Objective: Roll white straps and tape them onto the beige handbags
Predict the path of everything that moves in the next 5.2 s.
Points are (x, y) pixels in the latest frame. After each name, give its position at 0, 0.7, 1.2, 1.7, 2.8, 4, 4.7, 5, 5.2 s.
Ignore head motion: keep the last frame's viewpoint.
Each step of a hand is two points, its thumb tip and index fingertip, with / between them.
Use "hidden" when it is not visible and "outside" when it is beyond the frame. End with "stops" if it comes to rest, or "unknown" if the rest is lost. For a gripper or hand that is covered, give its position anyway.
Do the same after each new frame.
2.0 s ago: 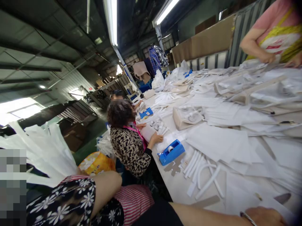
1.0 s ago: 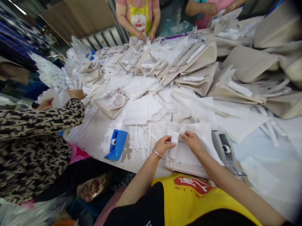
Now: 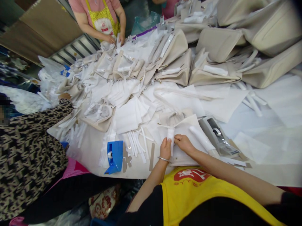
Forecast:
right hand: (173, 139)/(175, 144) (176, 139)/(175, 140) (197, 146)/(193, 141) (247, 153)/(247, 150) (259, 168)/(253, 165) (273, 172)/(270, 167) (276, 170)/(274, 163) (264, 166)/(257, 161) (264, 164)/(258, 163)

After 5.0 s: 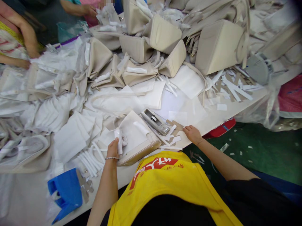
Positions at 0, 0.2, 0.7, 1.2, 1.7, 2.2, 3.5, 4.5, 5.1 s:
rolled white strap bundle: (119, 141) (119, 141) (118, 141) (118, 141) (119, 141) (118, 141) (119, 141) (114, 145) (113, 145)
brown cardboard strip: (178, 126) (178, 125) (178, 125) (178, 124) (178, 125) (178, 125) (179, 130) (124, 133) (122, 139)
left hand: (119, 138)/(120, 142) (119, 138)/(120, 141) (119, 139)/(120, 141) (118, 139)/(120, 141) (119, 139)/(120, 141) (119, 139)/(120, 141) (119, 139)/(120, 141) (113, 142)/(117, 142) (111, 142)/(116, 144)
right hand: (186, 132)/(183, 130) (186, 131)/(185, 131) (184, 131)/(184, 129) (183, 130)/(185, 130) (184, 129)/(184, 131) (182, 130)/(184, 131) (179, 125)/(179, 124) (134, 132)/(137, 129) (129, 138)/(127, 135)

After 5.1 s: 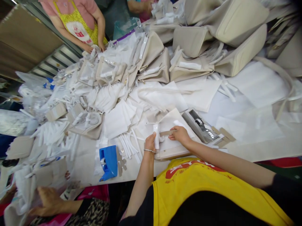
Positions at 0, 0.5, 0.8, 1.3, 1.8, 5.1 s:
left hand: (155, 133)/(158, 136) (156, 133)/(157, 137) (157, 133)/(158, 136) (157, 133)/(158, 137) (158, 133)/(160, 138) (156, 136)/(154, 142)
right hand: (171, 133)/(170, 131) (171, 134)/(169, 132) (168, 135)/(168, 133) (160, 133)/(160, 133) (163, 135)/(163, 133) (157, 136)/(162, 140)

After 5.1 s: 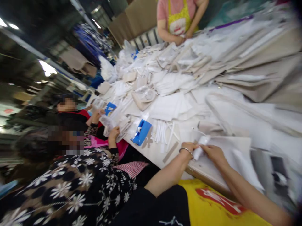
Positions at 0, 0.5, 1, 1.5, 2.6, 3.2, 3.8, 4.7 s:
rolled white strap bundle: (201, 148) (206, 143) (207, 144) (207, 145) (205, 148) stops
left hand: (204, 146)/(198, 149) (203, 146)/(202, 148) (204, 146)/(203, 147) (204, 151)/(205, 149) (206, 147)/(203, 149) (207, 148)/(201, 148) (209, 148)/(205, 147) (209, 148)/(205, 147)
right hand: (204, 147)/(206, 154) (205, 145)/(208, 152) (205, 146)/(207, 151) (207, 147)/(211, 150) (207, 146)/(207, 150) (281, 182)/(272, 172) outside outside

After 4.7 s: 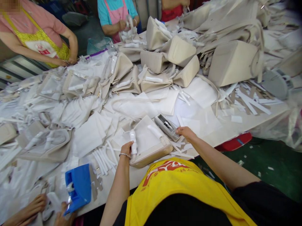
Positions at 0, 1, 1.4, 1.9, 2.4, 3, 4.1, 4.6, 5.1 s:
rolled white strap bundle: (133, 142) (132, 143) (134, 144) (133, 145) (134, 145) (134, 144) (128, 146) stops
left hand: (134, 142)/(132, 143) (133, 143)/(132, 145) (133, 144)/(133, 147) (134, 144)/(133, 148) (134, 144)/(133, 149) (135, 144)/(132, 149) (125, 145)/(130, 144) (127, 144)/(130, 149) (119, 136)/(119, 135)
right hand: (176, 132)/(177, 134) (189, 138)/(188, 138) (133, 144)/(136, 145) (131, 144)/(135, 145) (134, 142)/(137, 143) (136, 142)/(139, 143) (127, 144)/(132, 143) (129, 146)/(131, 147) unknown

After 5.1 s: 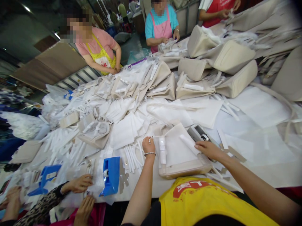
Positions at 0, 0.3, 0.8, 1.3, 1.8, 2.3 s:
long strap in translucent white sleeve: (171, 112) (171, 112) (173, 115) (203, 119) outside outside
left hand: (153, 137)/(153, 136) (164, 118)/(160, 119) (183, 130)/(185, 130) (174, 127)/(177, 126) (173, 123)/(173, 124) outside

